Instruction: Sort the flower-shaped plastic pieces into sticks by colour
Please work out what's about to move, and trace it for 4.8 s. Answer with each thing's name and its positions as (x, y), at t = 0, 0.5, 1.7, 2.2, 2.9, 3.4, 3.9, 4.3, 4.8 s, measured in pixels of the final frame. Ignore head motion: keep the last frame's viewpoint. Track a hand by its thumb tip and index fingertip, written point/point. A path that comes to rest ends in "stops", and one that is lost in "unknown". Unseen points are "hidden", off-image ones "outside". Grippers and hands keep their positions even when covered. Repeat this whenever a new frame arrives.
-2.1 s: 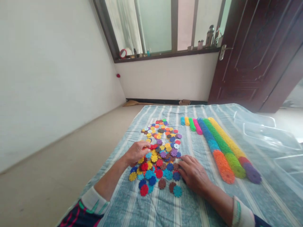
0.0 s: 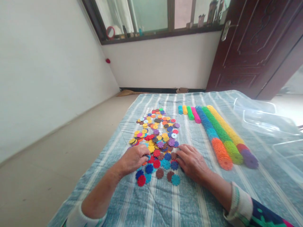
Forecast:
light blue flower piece: (145, 154) (146, 154) (150, 153) (166, 133) (181, 108) stops
left hand: (147, 159)/(148, 163) (145, 158)/(146, 161) (147, 154)/(148, 152) (160, 136)/(161, 135) (175, 111)/(179, 110) (176, 111)/(179, 110) (177, 113)/(178, 112) (176, 113)/(176, 113) (160, 130)/(159, 133)
right hand: (177, 157)/(177, 159) (176, 158)/(176, 159) (176, 158)/(177, 160) (175, 157)/(175, 159) (171, 154)/(174, 156) (169, 154)/(173, 156) (169, 153)/(174, 156) (172, 156)/(173, 157) (174, 157)/(174, 159)

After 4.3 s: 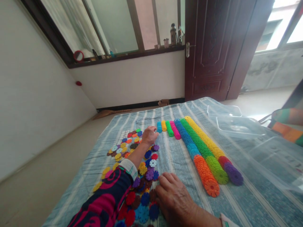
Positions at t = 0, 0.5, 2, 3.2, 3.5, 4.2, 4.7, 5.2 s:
yellow flower piece: hidden hidden hidden (142, 166) (143, 166) (142, 167) (158, 134) (165, 129)
left hand: (157, 133)/(158, 132) (139, 161)/(138, 165) (158, 132)/(159, 134) (145, 155)/(143, 158) (143, 167)/(141, 167) (143, 167)/(139, 168) (156, 134)/(159, 135) (162, 129)/(165, 130)

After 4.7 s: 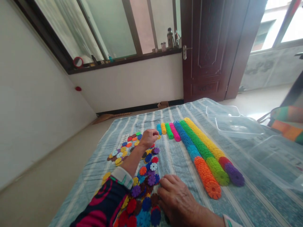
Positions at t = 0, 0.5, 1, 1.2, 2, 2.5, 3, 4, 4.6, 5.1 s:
yellow flower piece: (158, 137) (165, 132) (164, 132) (165, 133) (165, 133) (165, 133) (165, 133) hidden hidden hidden
yellow flower piece: hidden hidden hidden hidden (137, 184) (137, 184) (136, 186) (165, 132) stops
left hand: (156, 137)/(159, 138) (162, 131)/(165, 133) (161, 131)/(164, 132) (158, 134)/(160, 135) (137, 176)/(137, 182) (136, 185)/(135, 189) (137, 183)/(136, 185) (161, 132)/(165, 132) (160, 133)/(162, 135) (140, 158)/(140, 162)

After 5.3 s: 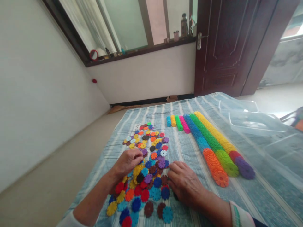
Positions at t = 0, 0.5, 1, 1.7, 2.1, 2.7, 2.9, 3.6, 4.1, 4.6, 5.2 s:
yellow flower piece: hidden hidden (137, 167) (172, 124) (174, 124) (174, 124) (174, 124) (174, 124) (174, 124) (174, 124) hidden
yellow flower piece: hidden hidden hidden hidden hidden hidden hidden hidden (139, 167) (166, 133) (174, 123)
left hand: (142, 157)/(142, 162) (137, 175)/(139, 172) (136, 171)/(132, 172) (170, 124)/(171, 126) (171, 123)/(173, 124) (168, 123)/(170, 125) (160, 129)/(162, 132) (139, 167)/(133, 172) (137, 166)/(134, 170) (164, 132)/(165, 135) (171, 123)/(175, 125)

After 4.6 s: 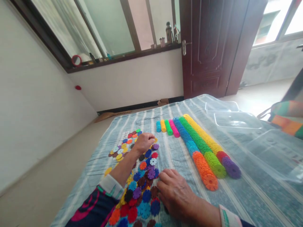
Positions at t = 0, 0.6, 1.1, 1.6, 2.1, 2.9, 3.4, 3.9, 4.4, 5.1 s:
yellow flower piece: (155, 141) (164, 129) (164, 131) (164, 131) (164, 131) (164, 131) (164, 131) hidden hidden hidden
yellow flower piece: hidden hidden hidden hidden hidden (125, 187) (155, 143) (164, 130) stops
left hand: (154, 140)/(156, 142) (162, 129)/(165, 130) (160, 131)/(162, 129) (146, 146)/(146, 150) (118, 204)/(124, 198) (124, 190)/(118, 192) (153, 143)/(154, 145) (163, 129)/(165, 131) (163, 133)/(162, 131) (165, 131)/(163, 129)

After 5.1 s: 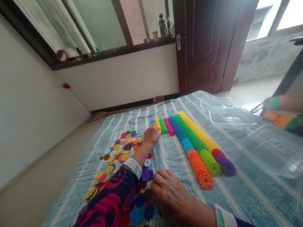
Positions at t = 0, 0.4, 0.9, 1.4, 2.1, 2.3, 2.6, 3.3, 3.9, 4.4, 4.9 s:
left hand: (160, 131)/(157, 128) (160, 131)/(158, 128) (161, 131)/(160, 129) (161, 131)/(160, 130) (157, 132)/(156, 129) (149, 138)/(148, 136) (128, 156)/(129, 159) (98, 171)/(104, 171) (102, 171)/(108, 173) (104, 172)/(109, 172) (106, 171)/(111, 169)
right hand: (151, 196)/(154, 197) (152, 196)/(155, 197) (151, 195)/(155, 197) (152, 196)/(154, 197) (151, 196)/(155, 198) (152, 195)/(154, 198) (153, 197)/(155, 199) (155, 198)/(156, 200) (130, 218)/(128, 209) (140, 181)/(137, 179) (137, 199)/(139, 201)

